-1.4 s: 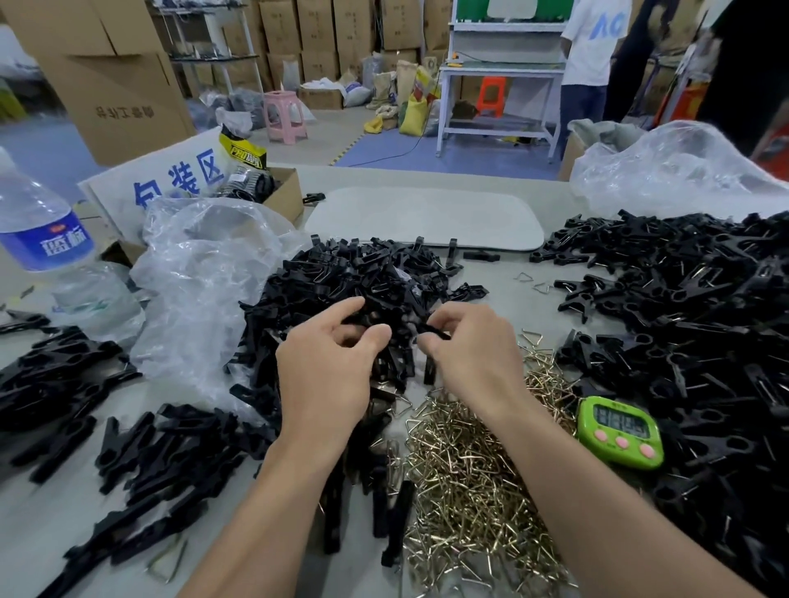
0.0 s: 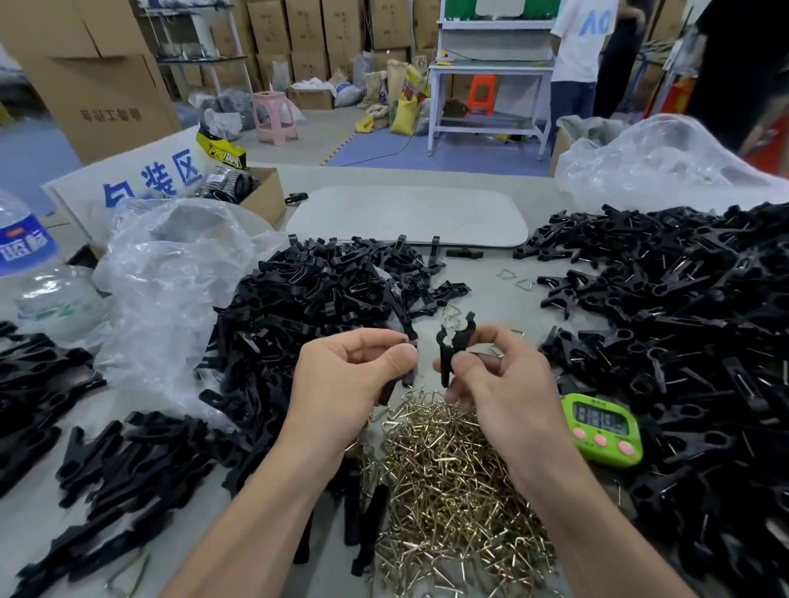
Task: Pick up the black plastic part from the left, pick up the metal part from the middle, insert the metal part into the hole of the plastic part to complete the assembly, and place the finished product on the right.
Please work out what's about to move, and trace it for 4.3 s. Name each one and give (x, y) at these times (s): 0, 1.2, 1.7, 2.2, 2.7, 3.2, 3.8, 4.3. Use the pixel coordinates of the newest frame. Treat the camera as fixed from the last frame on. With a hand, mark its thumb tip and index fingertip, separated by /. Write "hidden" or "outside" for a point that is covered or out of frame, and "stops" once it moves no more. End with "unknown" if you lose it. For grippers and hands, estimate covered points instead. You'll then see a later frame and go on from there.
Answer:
black plastic clip half: (392, 376) (411, 374) (416, 382) (433, 385) (428, 371) stops
black plastic clip half: (457, 344) (423, 359) (423, 364) (449, 380) (426, 353) stops
left hand: (417, 353)/(409, 337) (434, 368)/(420, 331) (436, 370)/(421, 333) (435, 393)/(473, 352) (427, 373)/(440, 345) (430, 375)/(431, 332) (430, 377)/(453, 357) (426, 377)/(430, 333)
right hand: (455, 352)/(452, 341) (423, 382)/(408, 363) (429, 381)/(407, 378) (438, 394)/(434, 389) (475, 397)/(475, 401) (499, 354)/(499, 349) (486, 362)/(462, 355) (497, 349)/(482, 344)

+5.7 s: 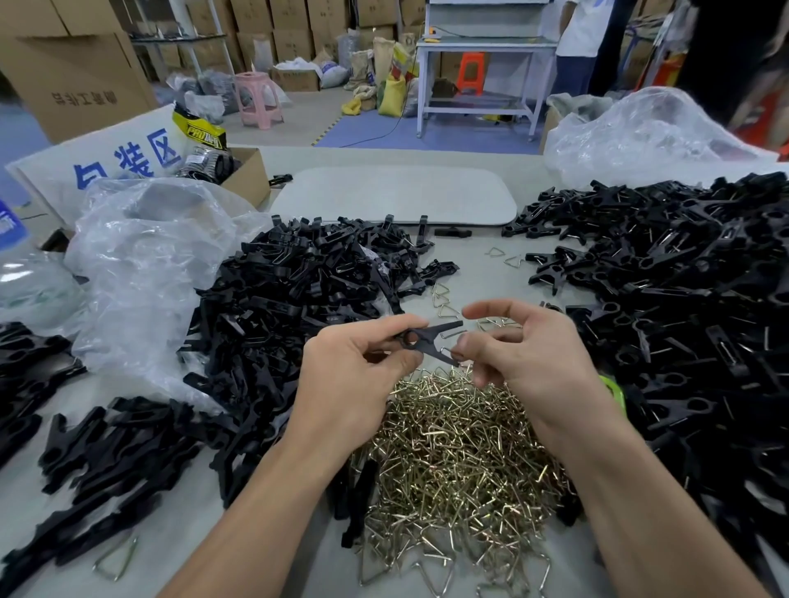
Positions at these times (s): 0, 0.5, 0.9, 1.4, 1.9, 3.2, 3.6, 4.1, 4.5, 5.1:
black plastic clip half: (429, 350) (433, 355) (449, 352) (466, 344) hidden hidden hidden hidden hidden hidden
black plastic clip half: (434, 330) (439, 336) (454, 327) (480, 319) hidden hidden hidden hidden hidden hidden
black plastic clip half: hidden hidden hidden hidden (369, 348) (396, 325) (407, 337) (417, 341) (436, 340) (392, 320)
black plastic clip half: hidden hidden hidden hidden hidden (414, 334) (424, 338) (431, 337) (450, 331) (389, 303)
left hand: (421, 354)/(427, 313) (425, 358)/(436, 318) (448, 369)/(449, 322) (337, 324)/(351, 282) (372, 353)/(384, 320) (416, 347)/(403, 309) (424, 359)/(422, 315) (428, 359)/(432, 293) (413, 362)/(436, 279) (383, 327)/(359, 258)
right hand: (454, 347)/(462, 315) (449, 348)/(454, 320) (461, 335)/(407, 320) (476, 322)/(462, 309) (398, 357)/(391, 291) (413, 370)/(411, 335) (428, 350)/(411, 335) (431, 349)/(406, 345) (429, 344)/(425, 328) (486, 308)/(481, 308)

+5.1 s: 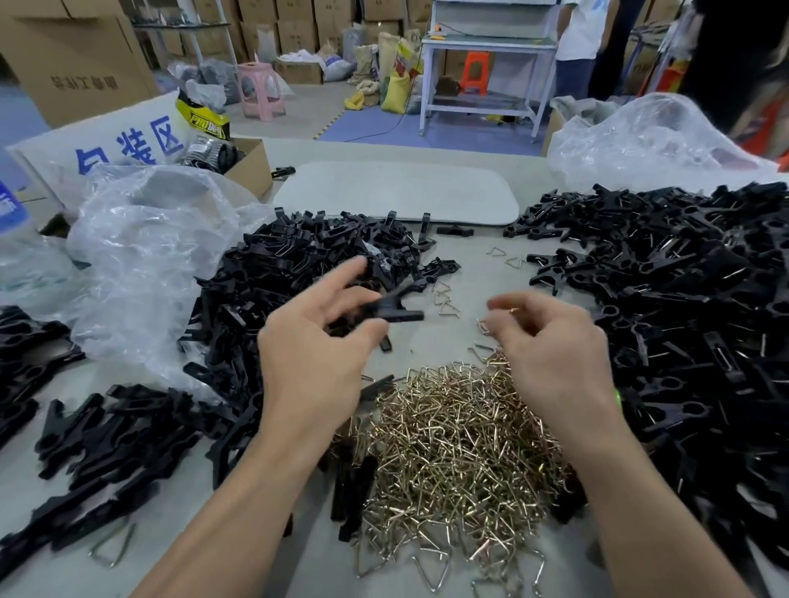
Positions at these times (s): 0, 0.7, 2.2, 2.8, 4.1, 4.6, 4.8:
black plastic clip half: (394, 316) (400, 321) (411, 332) (424, 339) (444, 349) (442, 355) (441, 359)
black plastic clip half: (392, 298) (396, 305) (409, 316) (423, 322) (440, 330) (452, 335) (451, 337)
triangular metal wire spring: hidden hidden (453, 362) (471, 332) (457, 338) (454, 343) (451, 348)
left hand: (385, 322)/(364, 253) (394, 330)/(361, 268) (402, 337)/(390, 292) (411, 346)/(405, 297) (430, 363)/(425, 309) (434, 364)/(437, 305) (432, 372)/(436, 312)
right hand: (489, 307)/(484, 307) (467, 337)/(467, 324) (451, 355)/(463, 348) (472, 323)/(471, 322) (464, 333)/(444, 332) (454, 337)/(405, 335) (451, 340)/(401, 335)

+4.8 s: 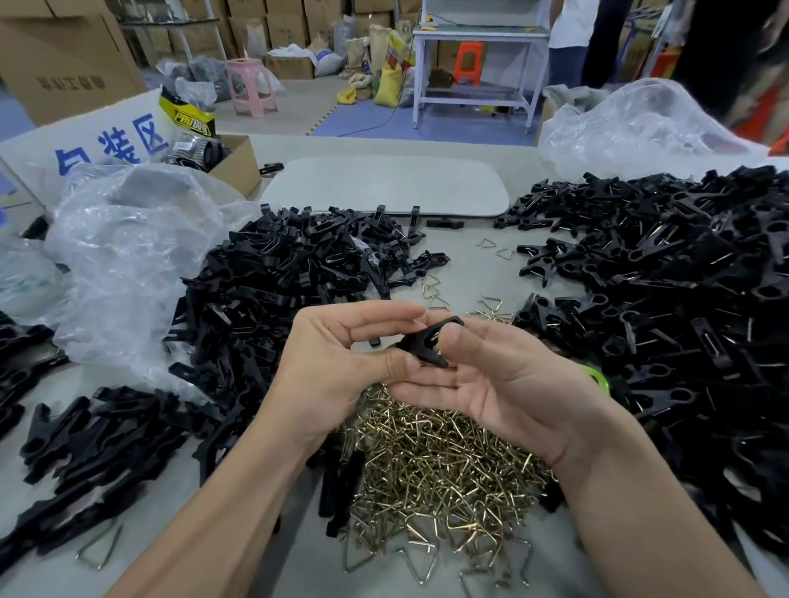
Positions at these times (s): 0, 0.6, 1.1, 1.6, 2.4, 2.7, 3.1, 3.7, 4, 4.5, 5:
black plastic clip half: (425, 353) (450, 331) (458, 331) hidden hidden hidden hidden hidden hidden hidden hidden
black plastic clip half: (435, 330) (465, 315) (474, 313) hidden hidden hidden hidden hidden hidden hidden hidden
black plastic clip half: hidden hidden hidden hidden (335, 309) (370, 321) (416, 336) (398, 325) (417, 340) (438, 338) (425, 340)
black plastic clip half: hidden hidden hidden hidden (369, 324) (417, 320) (438, 349) (442, 339) (440, 328) (452, 330) (436, 339)
left hand: (417, 366)/(420, 305) (320, 317)/(326, 263) (328, 326)/(337, 269) (338, 340)/(381, 313) (350, 311)/(349, 288) (375, 321)/(378, 293) (419, 367)/(427, 309) (409, 342)/(413, 320) (424, 355)/(442, 346) (437, 350)/(447, 304) (425, 363)/(425, 332)
right hand: (434, 333)/(387, 329) (460, 311)/(434, 324) (469, 314)/(446, 322) (654, 253)/(555, 228) (381, 333)/(392, 334) (432, 331)/(409, 337) (442, 355)/(424, 339) (438, 354)/(428, 334) (435, 345)/(422, 337) (447, 345)/(433, 356) (437, 353)/(436, 380)

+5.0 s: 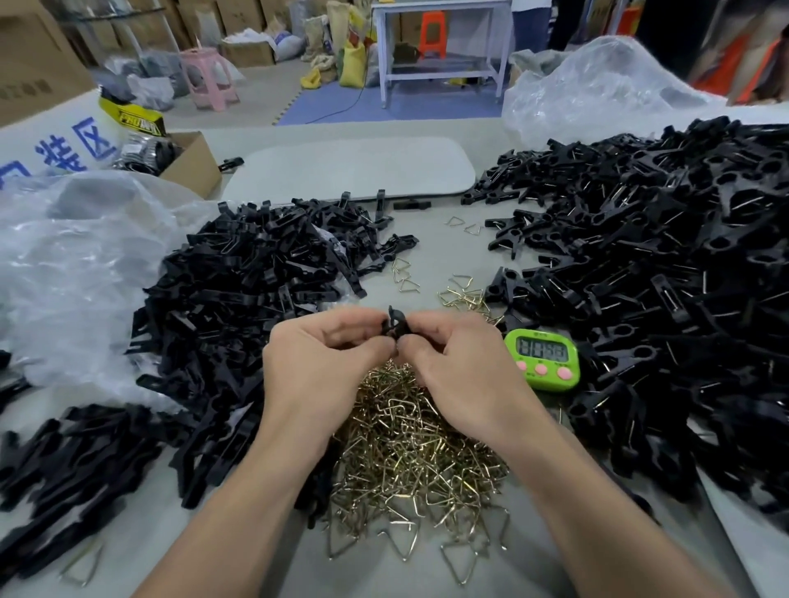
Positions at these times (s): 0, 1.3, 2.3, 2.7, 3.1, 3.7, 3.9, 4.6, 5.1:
black plastic clip half: (390, 327) (388, 325) (399, 359) (406, 359) (314, 281) (343, 292) (332, 284) (337, 291) (390, 320)
black plastic clip half: (401, 324) (422, 339) (422, 338) (415, 352) (306, 268) (336, 279) (322, 271) (328, 278) (384, 301)
triangular metal wire spring: hidden hidden hidden hidden hidden hidden hidden (380, 338) (425, 297)
left hand: (393, 349)/(388, 319) (400, 321)/(399, 304) (401, 341)/(397, 309) (397, 360)/(413, 314) (310, 295)/(295, 268) (329, 307)/(320, 276) (318, 296)/(305, 264) (325, 303)/(316, 271) (375, 331)/(368, 297)
right hand: (403, 338)/(404, 364) (400, 343)/(392, 333) (400, 351)/(402, 347) (404, 355)/(408, 374) (388, 374)/(365, 380) (412, 337)/(403, 353) (347, 361)/(346, 348) (391, 336)/(389, 344) (435, 304)/(434, 310)

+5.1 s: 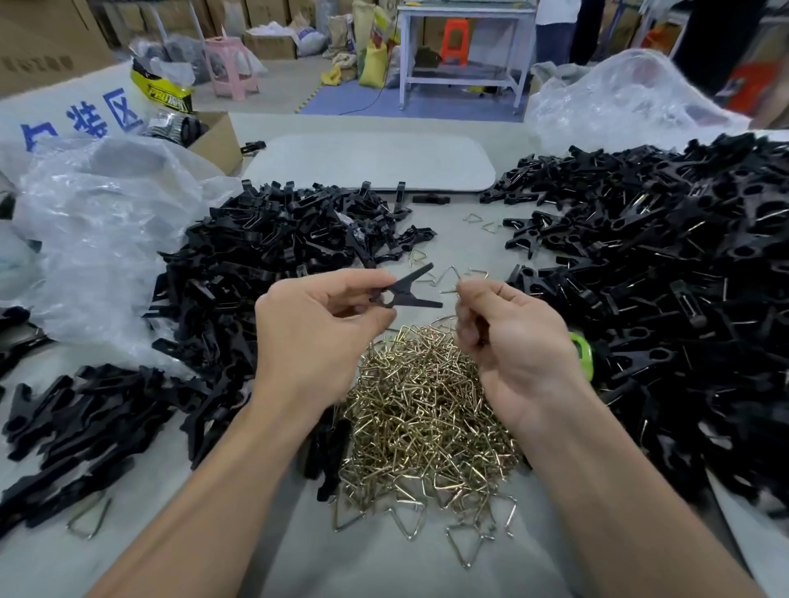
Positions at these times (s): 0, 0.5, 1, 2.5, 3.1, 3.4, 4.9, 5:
black plastic clip half: (413, 301) (427, 312) (429, 318) hidden hidden hidden hidden hidden
black plastic clip half: (408, 281) (425, 288) (438, 297) hidden hidden hidden hidden hidden
triangular metal wire spring: (449, 281) (439, 299) (440, 307) hidden hidden hidden hidden hidden
black plastic clip half: hidden hidden hidden (297, 266) (382, 351) (383, 340) (411, 288) (415, 284)
black plastic clip half: hidden hidden hidden (337, 390) (403, 295) (410, 298) (431, 289) (434, 287)
left hand: (396, 311)/(394, 275) (406, 325)/(404, 282) (392, 306)/(404, 250) (304, 267)/(306, 237) (380, 288)/(376, 308) (364, 348)/(393, 318) (413, 311)/(413, 266) (408, 310)/(411, 263)
right hand: (457, 289)/(457, 294) (440, 305)/(437, 303) (436, 319)/(403, 303) (332, 389)/(322, 377) (401, 312)/(404, 298) (411, 312)/(408, 301) (417, 302)/(413, 302) (422, 302)/(415, 301)

